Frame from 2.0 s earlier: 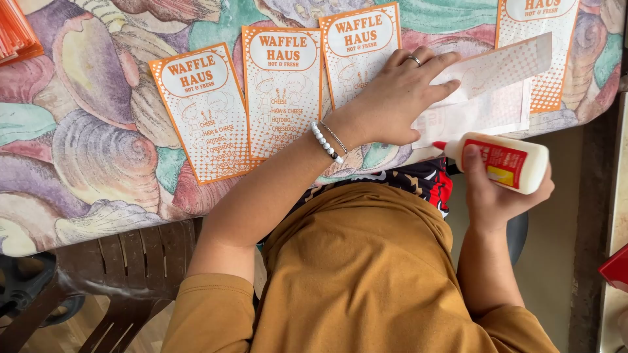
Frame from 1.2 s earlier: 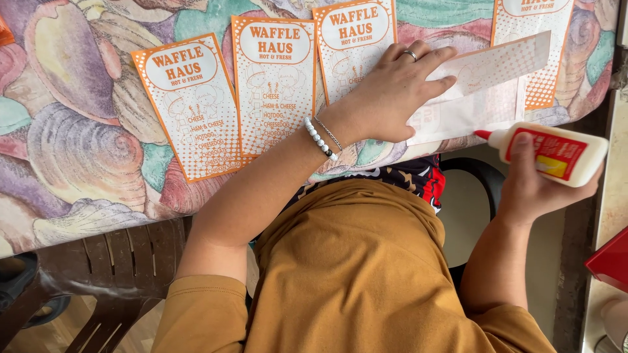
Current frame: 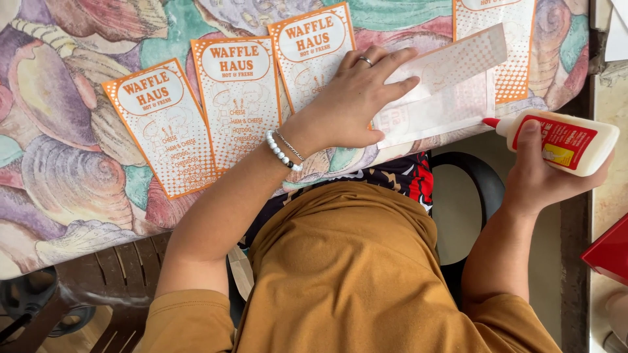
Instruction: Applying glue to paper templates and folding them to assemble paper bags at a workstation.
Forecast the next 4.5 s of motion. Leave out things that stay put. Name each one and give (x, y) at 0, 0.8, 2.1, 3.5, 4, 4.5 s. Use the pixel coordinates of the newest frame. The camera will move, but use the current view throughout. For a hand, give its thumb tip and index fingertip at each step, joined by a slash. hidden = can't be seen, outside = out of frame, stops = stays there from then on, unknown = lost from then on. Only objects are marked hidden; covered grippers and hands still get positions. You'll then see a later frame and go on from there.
white glue bottle with red tip: (556, 141) (541, 146) outside stops
Waffle Haus paper bag: (441, 88) (439, 90) (447, 99) (483, 122) (447, 162) (448, 173)
left hand: (376, 134)/(414, 82) (377, 135)/(415, 83) (429, 92)/(439, 31) (460, 95)/(451, 92) (428, 143)/(418, 119) (411, 155)/(413, 147)
right hand: (534, 123)/(595, 139) (522, 129)/(586, 144) outside (603, 123)/outside (485, 133)/(601, 83) (511, 148)/(616, 102)

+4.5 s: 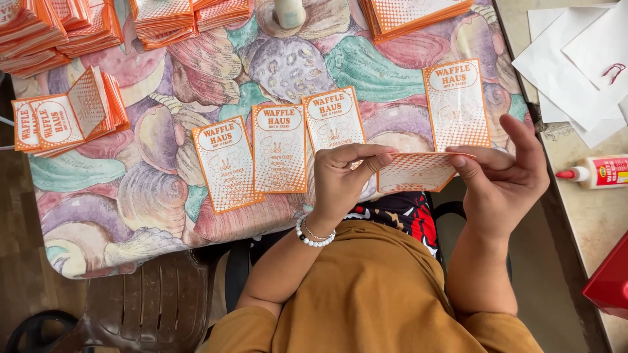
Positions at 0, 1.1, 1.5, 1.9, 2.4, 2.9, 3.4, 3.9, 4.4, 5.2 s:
Waffle Haus paper bag: (417, 171) (389, 165) (384, 166) (389, 166) (388, 159) (406, 160) (408, 161) (410, 166) (411, 160) (392, 158)
left hand: (390, 157)/(391, 152) (375, 148)/(375, 147) (376, 152)/(378, 154) (371, 146)/(371, 148) (330, 139)/(331, 141) (358, 141)/(355, 137) (352, 140)/(354, 138) (352, 141)/(354, 139) (353, 139)/(356, 138) (355, 136)/(356, 137)
right hand: (457, 154)/(509, 120) (463, 147)/(499, 123) (400, 146)/(406, 152) (448, 145)/(446, 150) (412, 146)/(448, 97) (459, 176)/(488, 113) (471, 143)/(515, 116) (475, 144)/(523, 118) (475, 140)/(515, 114) (443, 140)/(438, 143)

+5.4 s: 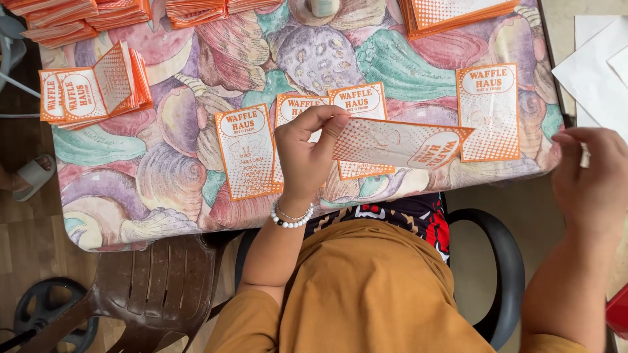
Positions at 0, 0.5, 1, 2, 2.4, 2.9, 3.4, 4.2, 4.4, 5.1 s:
white glue bottle with red tip: (619, 192) (619, 192) (619, 192) (619, 192) (619, 192) (619, 192) (619, 192) (619, 192) (619, 192) outside
Waffle Haus paper bag: (399, 143) (397, 149) (446, 131) (493, 103) stops
Waffle Haus paper bag: (360, 127) (360, 127) (360, 127) (360, 127) (362, 117) (424, 113) (423, 134) (437, 107) (435, 107) (430, 105)
left hand: (346, 118)/(346, 117) (337, 125)/(338, 123) (375, 145)/(375, 143) (370, 162)/(378, 156) (380, 154)/(381, 154) (406, 140)/(405, 119) (390, 129)/(379, 123) (410, 135)/(431, 126) (412, 130)/(432, 127) (408, 133)/(430, 122)
right hand: (567, 139)/(554, 140) (461, 130)/(511, 102) (531, 139)/(545, 114) (486, 121)/(536, 76) (482, 119)/(522, 97) (451, 125)/(448, 108) (452, 133)/(485, 100) (498, 96)/(505, 48) (560, 94)/(588, 61) (626, 171)/outside

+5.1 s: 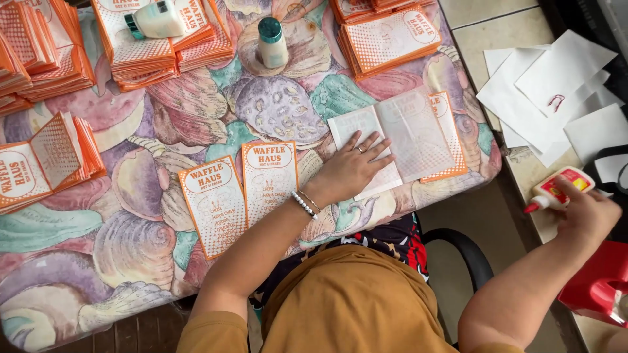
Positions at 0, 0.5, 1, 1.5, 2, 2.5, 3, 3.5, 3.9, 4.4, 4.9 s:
white glue bottle with red tip: (561, 188) (562, 200) (529, 187) (417, 198) (403, 194) (399, 196) (402, 195) (399, 197) (421, 192) (435, 190) (444, 187)
left hand: (376, 169)/(393, 157) (373, 180)/(390, 157) (380, 179)/(395, 163) (373, 182)/(393, 165) (369, 191)/(390, 171) stops
right hand: (556, 175)/(573, 190) (557, 187)/(568, 195) (516, 178)/(531, 175) (398, 189)/(413, 194) (390, 189)/(404, 184) (387, 186)/(400, 188) (391, 183)/(406, 193) (390, 185)/(405, 195) (411, 181)/(433, 187) (428, 181)/(459, 184) (439, 177)/(471, 180)

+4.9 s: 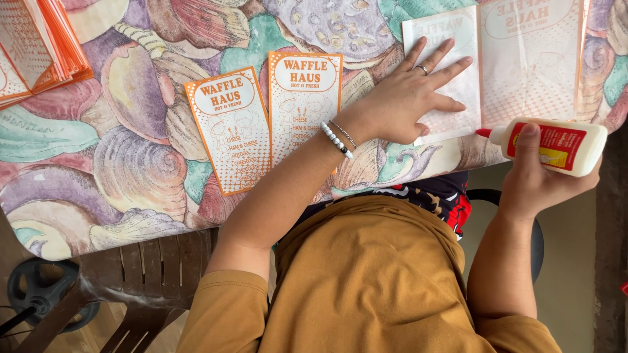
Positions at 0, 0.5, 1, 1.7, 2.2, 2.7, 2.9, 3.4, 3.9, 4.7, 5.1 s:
white glue bottle with red tip: (548, 145) (551, 145) (553, 146) (545, 142) (575, 151) (605, 170) (596, 162) (476, 149) (440, 157) (476, 149) (520, 135)
Waffle Haus paper bag: (491, 65) (482, 69) (480, 69) (481, 72) (478, 68) (440, 50) (436, 67) (427, 65) (423, 62) (423, 68) (422, 68)
left hand: (422, 134)/(463, 111) (421, 134)/(463, 110) (421, 132)/(462, 111) (421, 133)/(461, 112) (429, 136)/(461, 105) (421, 118)/(427, 87) (411, 122)/(427, 102) (396, 141)/(418, 110) stops
right hand: (533, 127)/(584, 138) (537, 123)/(571, 133) (537, 132)/(590, 153) (530, 120)/(549, 141) (562, 133)/(606, 158) (603, 153)/(625, 162) (591, 149)/(619, 163) (442, 142)/(473, 135) (417, 143)/(437, 141) (449, 132)/(477, 132) (494, 119)/(544, 132)

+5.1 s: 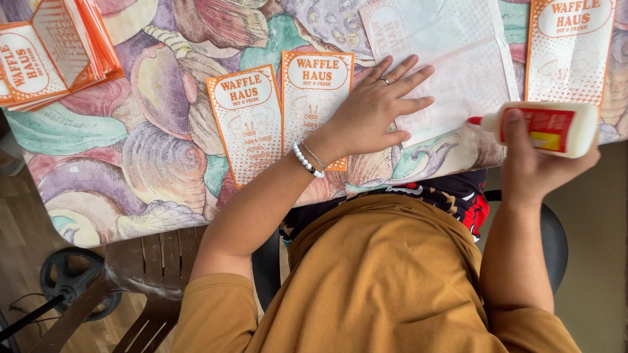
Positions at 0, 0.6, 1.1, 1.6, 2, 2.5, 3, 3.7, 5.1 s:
white glue bottle with red tip: (542, 128) (541, 131) (535, 138) (546, 136) (545, 138) (552, 139) (571, 133) (624, 132) outside
left hand: (407, 134)/(432, 102) (406, 135)/(431, 103) (407, 136)/(432, 104) (406, 136)/(431, 104) (405, 136)/(431, 103) (405, 135)/(431, 103) (406, 137)/(432, 103) (405, 136)/(432, 103) (407, 59)/outside
right hand: (514, 113)/(568, 125) (512, 113)/(554, 129) (509, 124)/(570, 135) (521, 118)/(572, 132) (526, 116)/(569, 130) (531, 114)/(572, 129) (550, 113)/(605, 127) (598, 109)/outside outside

